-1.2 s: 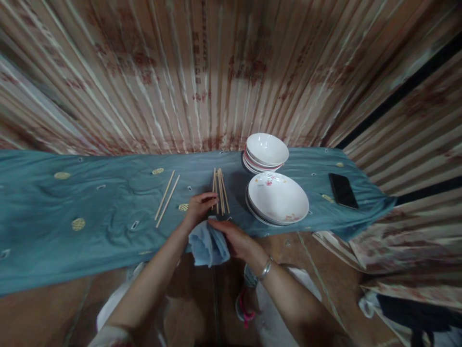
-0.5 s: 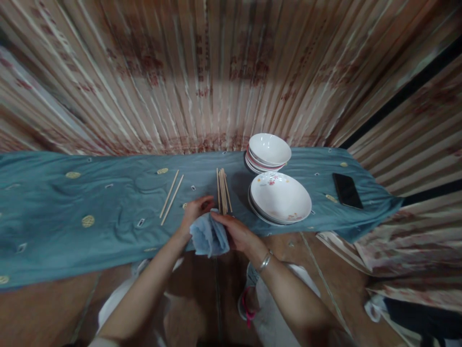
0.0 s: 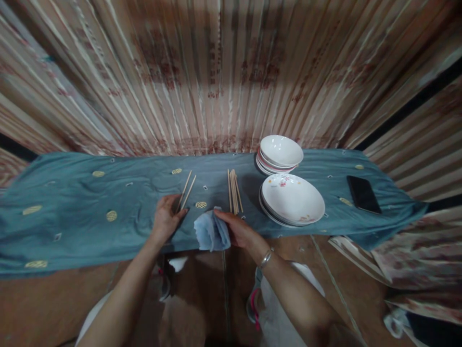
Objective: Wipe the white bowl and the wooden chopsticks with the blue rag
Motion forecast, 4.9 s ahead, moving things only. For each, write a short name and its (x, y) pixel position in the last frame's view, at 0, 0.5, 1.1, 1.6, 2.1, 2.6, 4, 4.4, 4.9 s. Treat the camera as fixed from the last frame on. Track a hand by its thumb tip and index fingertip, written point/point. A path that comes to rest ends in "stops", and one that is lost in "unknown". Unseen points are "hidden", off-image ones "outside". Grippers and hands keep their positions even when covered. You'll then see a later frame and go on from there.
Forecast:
blue rag: (212, 231) (202, 230) (204, 226) (209, 205) (198, 207) (197, 209) (207, 200) (198, 207) (207, 200)
pair of wooden chopsticks: (185, 195) (183, 192) (184, 192) (187, 185) (196, 192) (198, 192) (202, 198) (196, 197) (202, 198)
left hand: (186, 208)/(183, 197) (182, 204)/(181, 202) (182, 200)/(180, 202) (184, 200)/(184, 203) (194, 205)/(195, 215) (196, 208)/(195, 215) (201, 216)/(201, 222) (196, 213)/(197, 219) (200, 217)/(201, 222)
right hand: (213, 211)/(212, 219) (204, 210)/(204, 219) (207, 207)/(205, 215) (220, 191)/(212, 197) (204, 194)/(191, 201) (195, 206)/(195, 208) (208, 192)/(208, 195) (198, 202)/(195, 204) (208, 193)/(207, 194)

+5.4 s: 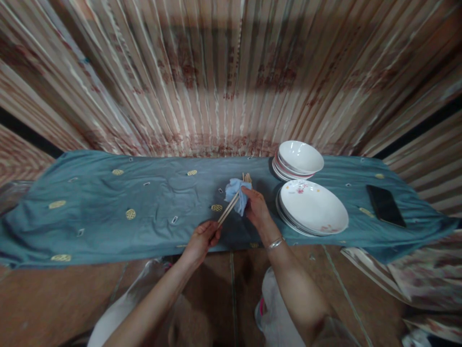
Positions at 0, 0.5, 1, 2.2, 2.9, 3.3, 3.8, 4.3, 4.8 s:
blue rag: (238, 194) (228, 199) (215, 212) (237, 192) (212, 213) (215, 212) (228, 201) (244, 190) (227, 201)
pair of wooden chopsticks: (230, 205) (226, 203) (220, 198) (230, 204) (219, 196) (221, 196) (227, 201) (234, 204) (228, 200)
left hand: (222, 223)/(221, 230) (219, 219)/(220, 226) (214, 215)/(213, 223) (218, 223)/(217, 230) (212, 216)/(211, 223) (215, 219)/(213, 225) (217, 222)/(218, 228) (220, 225)/(220, 232) (219, 220)/(219, 228)
right hand: (241, 187)/(239, 190) (232, 192)/(229, 193) (214, 207)/(213, 211) (243, 186)/(238, 185) (212, 208)/(211, 213) (216, 206)/(213, 209) (230, 194)/(229, 196) (247, 184)/(245, 185) (230, 194)/(228, 196)

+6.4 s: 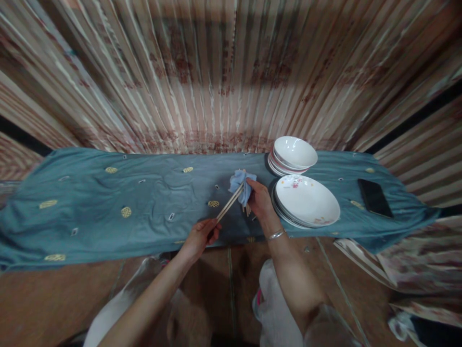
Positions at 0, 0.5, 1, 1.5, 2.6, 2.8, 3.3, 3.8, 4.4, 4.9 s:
blue rag: (242, 185) (243, 184) (226, 196) (216, 207) (219, 235) (221, 239) (230, 257) (245, 212) (245, 205) (247, 206)
pair of wooden chopsticks: (232, 200) (231, 200) (228, 194) (223, 188) (211, 206) (210, 200) (225, 197) (235, 188) (240, 187) (243, 186)
left hand: (220, 219)/(220, 229) (219, 220)/(217, 225) (218, 215)/(218, 221) (215, 211)/(214, 221) (217, 209)/(216, 210) (215, 205)/(215, 206) (230, 198)/(226, 202) (234, 191)/(235, 194) (240, 190)/(240, 191) (241, 193)/(245, 190)
right hand: (246, 179)/(244, 181) (247, 178)/(244, 179) (228, 189)/(226, 193) (217, 201)/(215, 206) (215, 225)/(214, 228) (216, 231)/(216, 235) (224, 253)/(223, 253) (245, 203)/(242, 210) (248, 197)/(244, 199) (249, 197)/(242, 197)

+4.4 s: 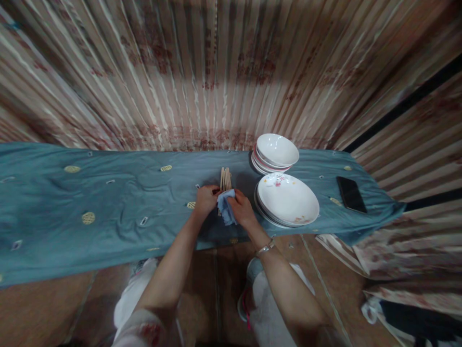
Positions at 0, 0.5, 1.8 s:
blue rag: (227, 206) (228, 207) (194, 216)
left hand: (222, 190)/(223, 191) (223, 194)/(228, 190) (187, 210)/(193, 211)
right hand: (229, 197)/(225, 200) (230, 198)/(224, 198) (194, 203)/(193, 208)

